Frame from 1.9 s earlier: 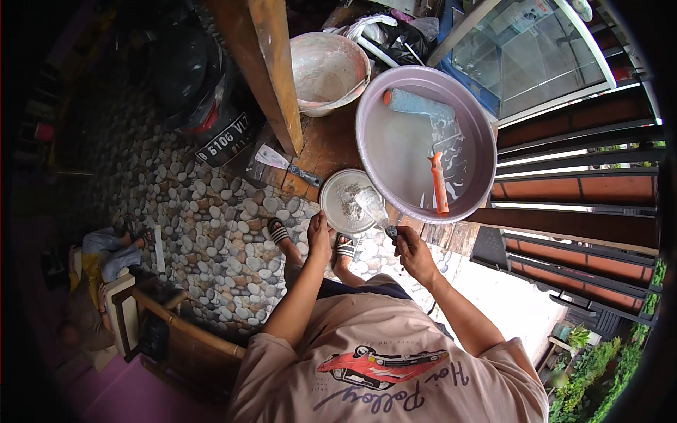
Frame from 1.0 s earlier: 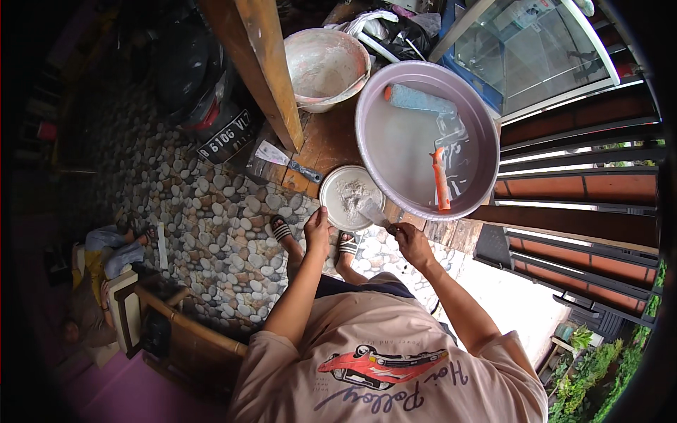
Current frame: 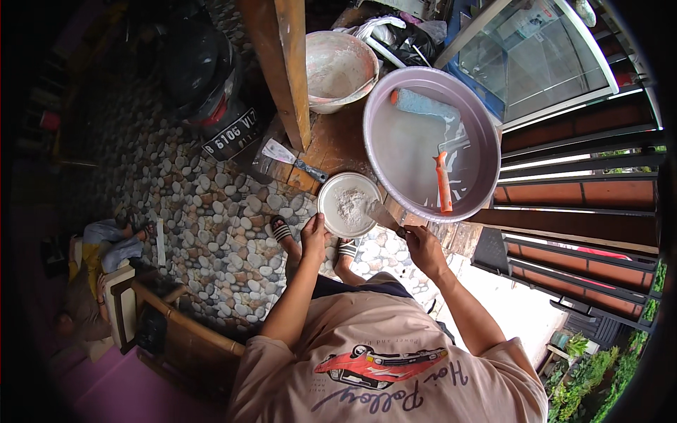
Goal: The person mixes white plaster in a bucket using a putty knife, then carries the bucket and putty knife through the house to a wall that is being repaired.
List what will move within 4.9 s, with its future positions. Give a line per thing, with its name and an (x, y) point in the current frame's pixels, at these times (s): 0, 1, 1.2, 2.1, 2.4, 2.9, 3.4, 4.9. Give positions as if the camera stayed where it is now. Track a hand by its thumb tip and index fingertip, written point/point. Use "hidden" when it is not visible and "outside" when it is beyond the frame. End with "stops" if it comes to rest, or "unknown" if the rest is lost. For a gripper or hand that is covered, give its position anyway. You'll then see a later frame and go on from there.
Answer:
round white bucket lid with plaster: (349, 204) (286, 206) (252, 198) (129, 166) (107, 153) (89, 136) (70, 131) (42, 186)
putty knife with dark handle: (394, 225) (307, 207) (252, 200) (105, 157) (86, 128) (71, 113) (65, 104) (33, 169)
left hand: (320, 214)/(324, 211) (253, 223)/(260, 219) (221, 219)/(230, 215) (115, 192)/(124, 187) (94, 178)/(103, 173) (79, 159)/(87, 156) (63, 150)/(69, 147) (41, 200)/(44, 197)
right hand: (411, 235)/(408, 226) (330, 217)/(322, 204) (280, 213)/(262, 202) (114, 154)/(107, 151) (93, 119)/(89, 117) (75, 107)/(71, 107) (66, 96)/(67, 95) (33, 163)/(33, 164)

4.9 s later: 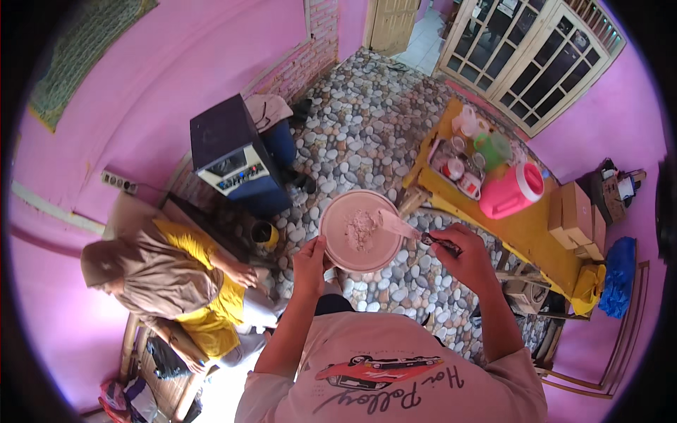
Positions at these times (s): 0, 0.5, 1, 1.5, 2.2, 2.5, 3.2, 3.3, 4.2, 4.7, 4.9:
round white bucket lid with plaster: (361, 231) (333, 138) (336, 70) (361, 43) (387, 19) (397, 15) (418, 7) (418, 5) (427, 1) stops
putty knife with dark handle: (419, 236) (378, 143) (373, 61) (397, 39) (399, 4) (412, 1) (435, 5) (435, 1) stops
left hand: (320, 237)/(329, 236) (299, 139)/(307, 143) (310, 70)/(315, 75) (339, 38)/(343, 43) (369, 13)/(372, 18) (381, 9)/(384, 13) (405, 2)/(407, 5) (406, 0)/(408, 3) outside stops
right hand: (437, 249)/(436, 236) (394, 144)/(392, 143) (389, 60)/(386, 63) (412, 38)/(409, 40) (407, 9)/(404, 2) (418, 6)/(416, 1) (443, 5)/(442, 6) (442, 1)/(442, 3) outside (449, 3)/(448, 5) (447, 1)/(446, 4)

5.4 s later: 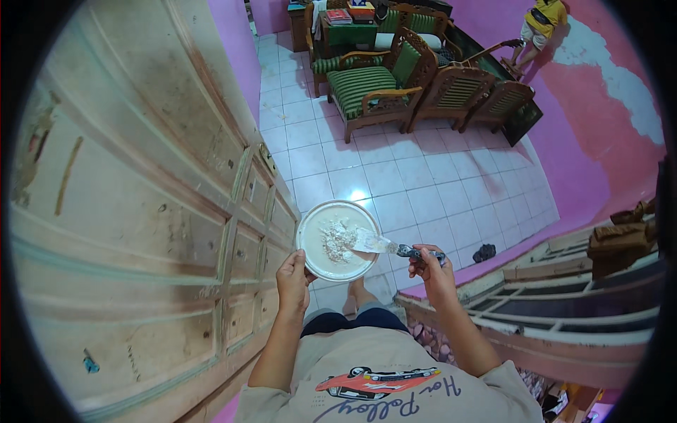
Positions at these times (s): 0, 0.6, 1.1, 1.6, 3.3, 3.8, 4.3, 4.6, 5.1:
round white bucket lid with plaster: (338, 240) (332, 155) (314, 91) (287, 64) (265, 9) (259, 6) (238, 12) (227, 14) (207, 19)
putty knife with dark handle: (395, 249) (367, 152) (343, 83) (310, 55) (279, 2) outside (245, 3) (232, 5) (214, 10)
left hand: (300, 250)/(309, 248) (307, 163)/(313, 163) (294, 99)/(299, 101) (271, 70)/(275, 71) (256, 12)/(259, 13) (252, 8)/(254, 9) (235, 13)/(236, 15) (224, 15)/(224, 16) (203, 21)/(204, 22)
right hand: (424, 249)/(415, 247) (386, 148)/(381, 150) (356, 79)/(354, 81) (319, 51)/(318, 53) outside/(283, 1) outside outside/(248, 1) (234, 3)/(234, 4) (216, 7)/(216, 9)

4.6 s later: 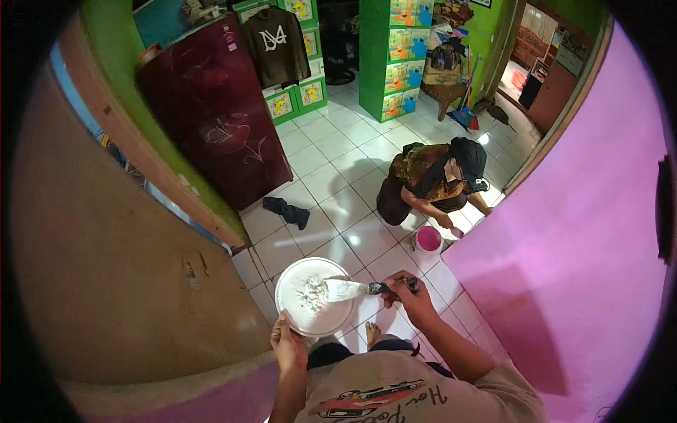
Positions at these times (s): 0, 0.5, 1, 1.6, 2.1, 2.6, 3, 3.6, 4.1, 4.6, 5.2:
round white bucket lid with plaster: (315, 296) (316, 183) (326, 112) (357, 71) (407, 57) (448, 62) (477, 64) (506, 72) (516, 74) (524, 75) (533, 77)
putty knife with dark handle: (367, 289) (356, 174) (357, 108) (381, 68) (422, 58) (459, 56) (483, 53) (510, 61) (519, 65) (533, 69) (542, 82)
left hand: (280, 316)/(286, 309) (284, 192)/(291, 190) (299, 111)/(306, 113) (339, 63)/(343, 68) (394, 50)/(397, 53) (437, 53)/(439, 57) (466, 55)/(468, 59) (498, 65)/(500, 69) (509, 67)/(510, 71) (517, 68)/(518, 72) (527, 70)/(528, 74)
right hand: (391, 282)/(386, 286) (376, 169)/(373, 174) (372, 105)/(369, 110) (393, 67)/(390, 71) (431, 57)/(428, 61) (464, 55)/(463, 59) (483, 54)/(486, 52) (509, 62)/(510, 61) (520, 66)/(520, 64) (534, 70)/(534, 70) (547, 82)/(545, 84)

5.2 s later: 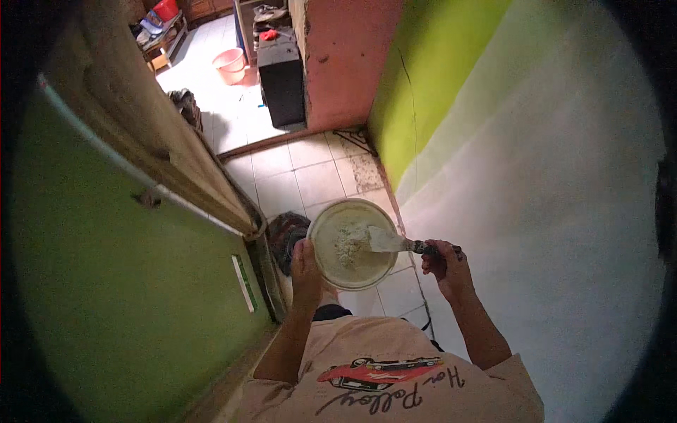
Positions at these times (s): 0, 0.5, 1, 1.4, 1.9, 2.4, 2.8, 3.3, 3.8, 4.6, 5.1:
round white bucket lid with plaster: (352, 244) (345, 154) (344, 93) (355, 80) (348, 75) (345, 71) (346, 72) (351, 71) stops
putty knife with dark handle: (411, 245) (367, 159) (371, 80) (374, 64) (352, 59) (345, 57) (378, 67) (375, 75) (364, 65) (395, 81) (379, 82)
left hand: (307, 243)/(320, 240) (305, 145)/(317, 151) (312, 83)/(320, 91) (329, 67)/(335, 76) (329, 63)/(333, 72) (329, 60)/(331, 69) (328, 60)/(331, 69) (335, 60)/(338, 68) stops
right hand: (443, 241)/(429, 243) (386, 185)/(376, 166) (381, 98)/(378, 85) (375, 77)/(375, 66) (347, 70)/(349, 60) (341, 66)/(345, 56) (386, 67)/(389, 69) (387, 75)/(389, 79) (361, 76)/(362, 63) (410, 78)/(408, 84) (390, 83)/(388, 86)

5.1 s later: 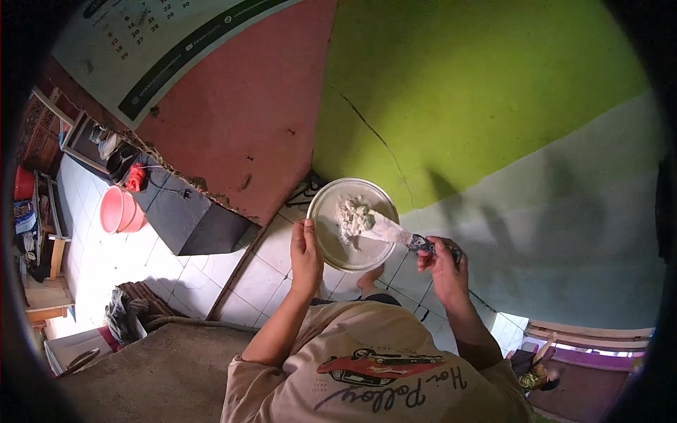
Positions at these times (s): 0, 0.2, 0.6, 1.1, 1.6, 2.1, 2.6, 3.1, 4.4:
round white bucket lid with plaster: (352, 224) (355, 223) (353, 218) (360, 216) (358, 215) (358, 217) (367, 217) (366, 216) (374, 218)
putty knife with dark handle: (410, 240) (407, 244) (402, 247) (399, 237) (430, 228) (410, 240) (397, 259) (433, 242) (422, 247)
left hand: (308, 222)/(318, 227) (310, 220)/(321, 226) (309, 216)/(320, 222) (313, 212)/(325, 218) (314, 214)/(325, 218) (315, 217)/(325, 221) (323, 217)/(333, 222) (323, 222)/(333, 225) (329, 227)/(340, 227)
right hand: (437, 246)/(428, 241) (427, 265)/(427, 248) (416, 282)/(409, 269) (422, 269)/(412, 253) (454, 242)/(451, 229) (440, 243)/(427, 240) (413, 289)/(404, 275) (454, 257)/(450, 246) (431, 278)/(432, 263)

